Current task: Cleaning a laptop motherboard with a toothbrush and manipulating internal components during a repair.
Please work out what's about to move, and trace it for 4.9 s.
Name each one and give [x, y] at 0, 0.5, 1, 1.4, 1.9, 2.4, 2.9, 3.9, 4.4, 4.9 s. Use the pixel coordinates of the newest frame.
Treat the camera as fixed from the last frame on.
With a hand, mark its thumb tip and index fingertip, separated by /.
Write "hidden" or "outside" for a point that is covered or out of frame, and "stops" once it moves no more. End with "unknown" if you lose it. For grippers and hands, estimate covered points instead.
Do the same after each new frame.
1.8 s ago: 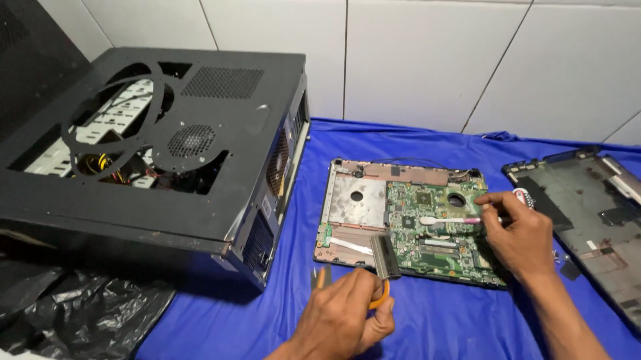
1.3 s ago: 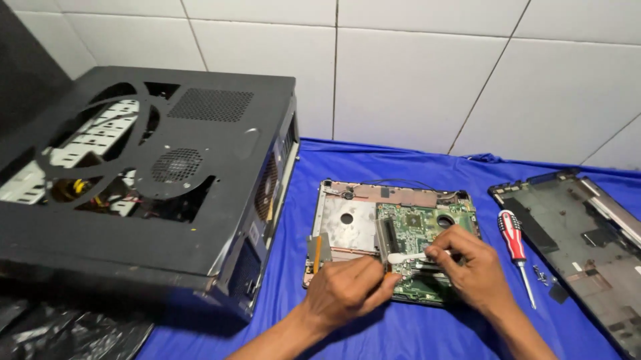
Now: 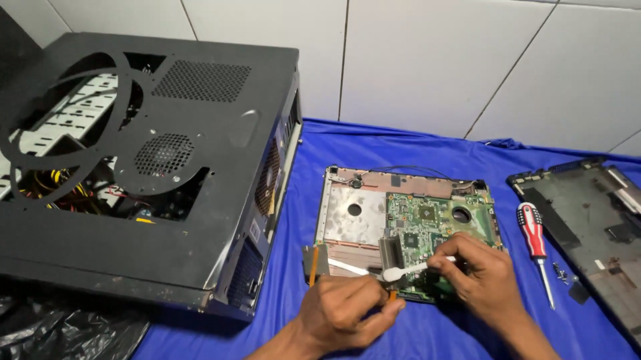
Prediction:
white and pink toothbrush: [429, 265] [438, 260] [453, 247] [438, 261] [436, 285] [483, 274] [451, 261] [447, 264] [444, 268] [434, 276]
heatsink with copper heat pipe: [358, 280] [359, 283] [354, 280] [353, 278] [370, 305] [367, 285] [358, 282] [355, 286] [356, 283] [362, 286]
left hand: [400, 297]/[372, 309] [398, 300]/[373, 314] [397, 300]/[369, 310] [394, 297]/[366, 308] [416, 333]/[386, 341] [427, 321]/[411, 261] [408, 307]/[389, 261] [408, 318]/[392, 264] [407, 313]/[389, 266] [411, 318]/[396, 271]
right hand: [430, 258]/[438, 264] [441, 254]/[446, 258] [460, 241]/[460, 247] [442, 258]/[443, 260] [416, 290]/[416, 293] [420, 267]/[419, 286] [448, 264]/[453, 263] [447, 257]/[455, 259] [440, 262]/[449, 265] [428, 275]/[439, 266]

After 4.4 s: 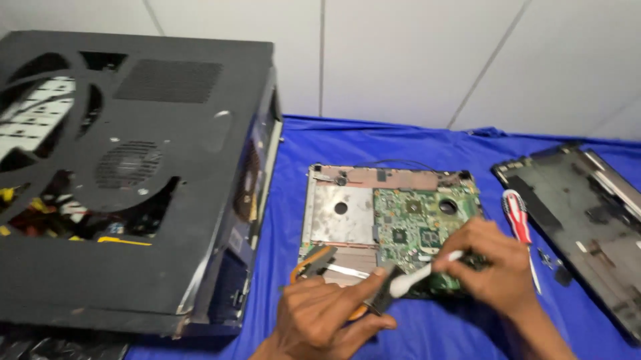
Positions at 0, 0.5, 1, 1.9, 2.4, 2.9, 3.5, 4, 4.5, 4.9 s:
white and pink toothbrush: [435, 266] [424, 275] [427, 273] [426, 271] [441, 262] [424, 278] [426, 276] [427, 274] [439, 264] [425, 275]
left hand: [399, 319]/[379, 271] [404, 322]/[386, 275] [405, 331]/[385, 276] [402, 328]/[384, 278] [393, 319]/[374, 270] [399, 328]/[382, 276] [397, 325]/[383, 276] [403, 332]/[383, 281] [395, 319]/[374, 272] [402, 326]/[385, 276]
right hand: [430, 260]/[439, 262] [419, 275]/[429, 264] [424, 266]/[430, 267] [421, 266]/[429, 264] [437, 255]/[448, 254] [419, 277]/[427, 269] [422, 273]/[431, 265] [423, 269]/[431, 268] [436, 259]/[444, 258] [422, 270]/[430, 268]

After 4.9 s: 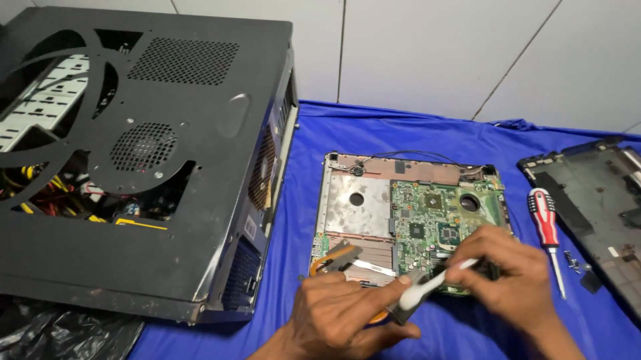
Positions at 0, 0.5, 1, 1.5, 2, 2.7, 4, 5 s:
white and pink toothbrush: [445, 276] [447, 274] [476, 274] [495, 249] [476, 221] [465, 235] [502, 224] [486, 243]
heatsink with copper heat pipe: [364, 289] [369, 300] [383, 278] [404, 280] [375, 266] [367, 268] [341, 234] [344, 238]
left hand: [421, 330]/[404, 277] [433, 348]/[433, 314] [429, 346]/[406, 271] [381, 266]/[390, 248] [345, 242]/[358, 227] [339, 242]/[350, 222] [332, 225]/[298, 198] [334, 231]/[304, 198]
right hand: [442, 270]/[450, 268] [435, 291]/[417, 289] [441, 272]/[429, 275] [460, 244]/[452, 237] [480, 229]/[474, 220] [471, 241]/[467, 234] [516, 215]/[514, 224] [499, 222]/[516, 239]

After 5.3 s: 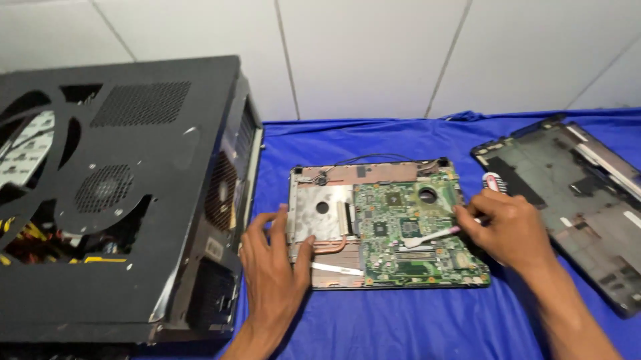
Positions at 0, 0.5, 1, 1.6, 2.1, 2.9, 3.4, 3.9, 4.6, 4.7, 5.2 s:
white and pink toothbrush: [450, 231] [456, 224] [434, 233] [417, 239] [407, 254] [391, 278] [398, 294] [388, 273] [412, 243] [422, 231] [419, 223]
heatsink with copper heat pipe: [319, 244] [301, 246] stops
left hand: [308, 238]/[283, 208] [386, 284]/[374, 234] [383, 282]/[373, 236] [381, 288]/[360, 228] [372, 288]/[359, 232] [373, 295]/[361, 238] [373, 297]/[361, 238] [372, 297]/[361, 238] [371, 295]/[356, 233] stops
right hand: [461, 207]/[479, 223] [465, 200]/[478, 214] [441, 205]/[459, 221] [423, 216]/[442, 227] unknown

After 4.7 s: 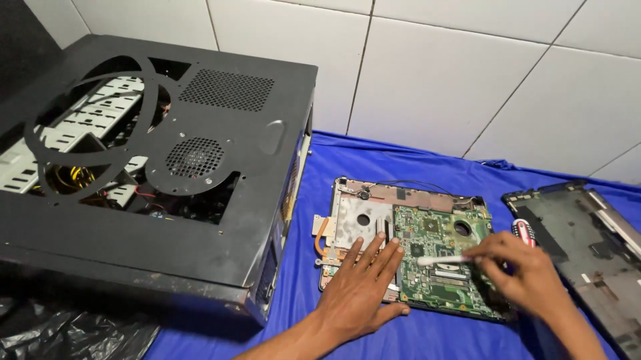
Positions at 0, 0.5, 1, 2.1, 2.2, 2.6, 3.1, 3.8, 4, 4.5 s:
white and pink toothbrush: [462, 259] [456, 253] [467, 252] [465, 252] [465, 241] [447, 239] [448, 246] [450, 229] [447, 224] [428, 245]
right hand: [477, 264]/[461, 261] [471, 249]/[457, 251] [481, 247]/[468, 251] [481, 244]/[473, 248] [483, 241]/[475, 243] [469, 243]/[459, 240] [468, 245]/[458, 241] [466, 234]/[456, 228] [462, 240]/[456, 224] [425, 273]/[430, 248]

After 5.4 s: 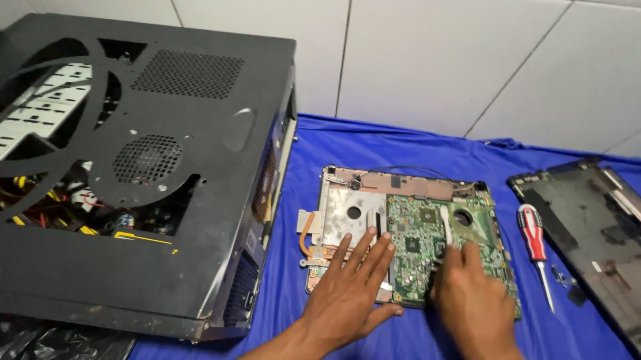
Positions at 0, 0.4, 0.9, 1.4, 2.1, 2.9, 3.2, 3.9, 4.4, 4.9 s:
white and pink toothbrush: [450, 243] [475, 300] [498, 289] [499, 255] [521, 260] [490, 331] [488, 331] [556, 331] [518, 313] [540, 287]
right hand: [441, 274]/[453, 264] [482, 324]/[477, 309] [515, 320]/[504, 298] [511, 234]/[523, 246] [529, 234]/[548, 256] [493, 356]/[500, 337] [486, 351]/[489, 337] [571, 359]/[563, 328] [522, 356]/[525, 320] [560, 304]/[544, 285]

